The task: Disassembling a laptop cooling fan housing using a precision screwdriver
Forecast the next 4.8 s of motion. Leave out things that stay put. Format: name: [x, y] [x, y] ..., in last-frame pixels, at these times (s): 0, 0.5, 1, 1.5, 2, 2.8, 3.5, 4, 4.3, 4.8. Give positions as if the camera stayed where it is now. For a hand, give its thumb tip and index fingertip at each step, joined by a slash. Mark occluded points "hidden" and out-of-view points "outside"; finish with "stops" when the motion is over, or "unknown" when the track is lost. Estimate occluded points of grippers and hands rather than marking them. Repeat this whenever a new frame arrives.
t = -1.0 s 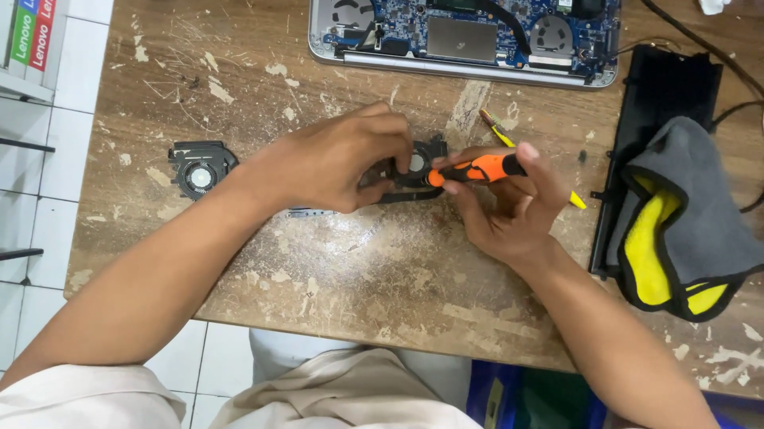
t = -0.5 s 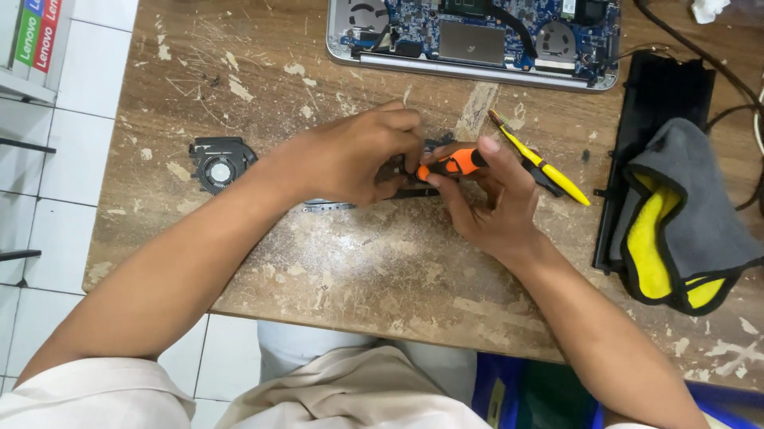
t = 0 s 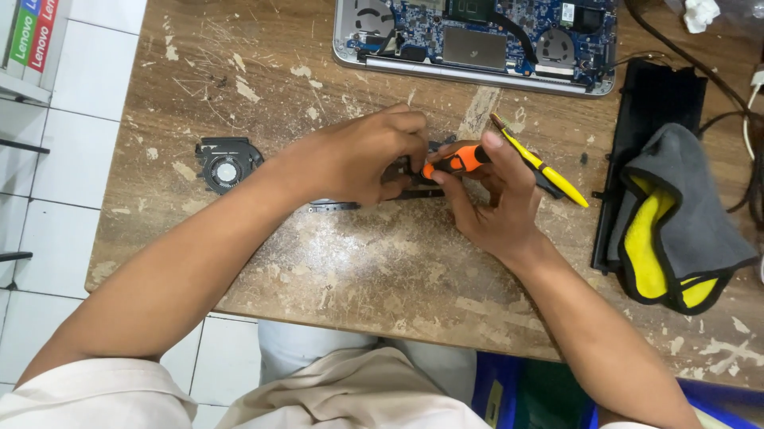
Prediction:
orange and black precision screwdriver: [456, 161] [451, 163] [449, 158] [425, 161] [425, 166] [426, 173] [419, 178] [426, 171] stops
left hand: [393, 189]/[406, 176] [393, 188]/[403, 176] [397, 186]/[403, 178] [386, 180]/[402, 172] [398, 178]/[399, 180] [403, 175]/[408, 179] [404, 181]/[403, 182] [402, 176]/[405, 181] stops
right hand: [444, 175]/[499, 129] [439, 175]/[488, 129] [425, 169]/[467, 127] [414, 178]/[422, 140] [419, 179]/[419, 148] [411, 187]/[421, 152] [419, 189]/[411, 163] [415, 187]/[422, 149] [417, 190]/[425, 153] [423, 181]/[423, 150]

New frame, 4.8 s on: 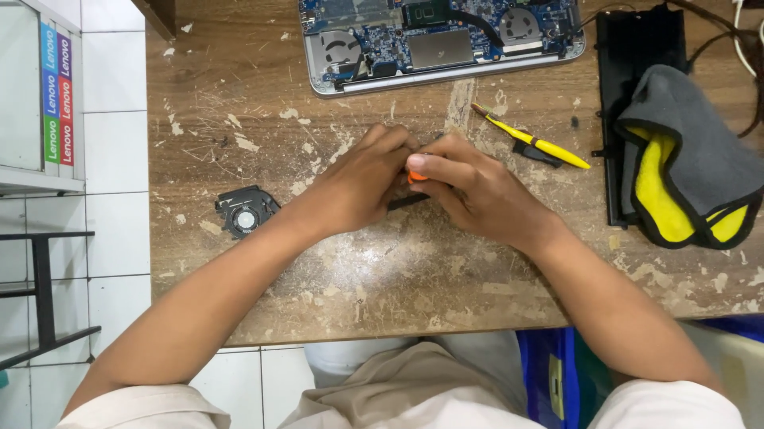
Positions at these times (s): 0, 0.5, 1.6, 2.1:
right hand: [419, 185]/[408, 161] [419, 187]/[407, 167] [424, 188]/[402, 190] [427, 196]/[400, 200]

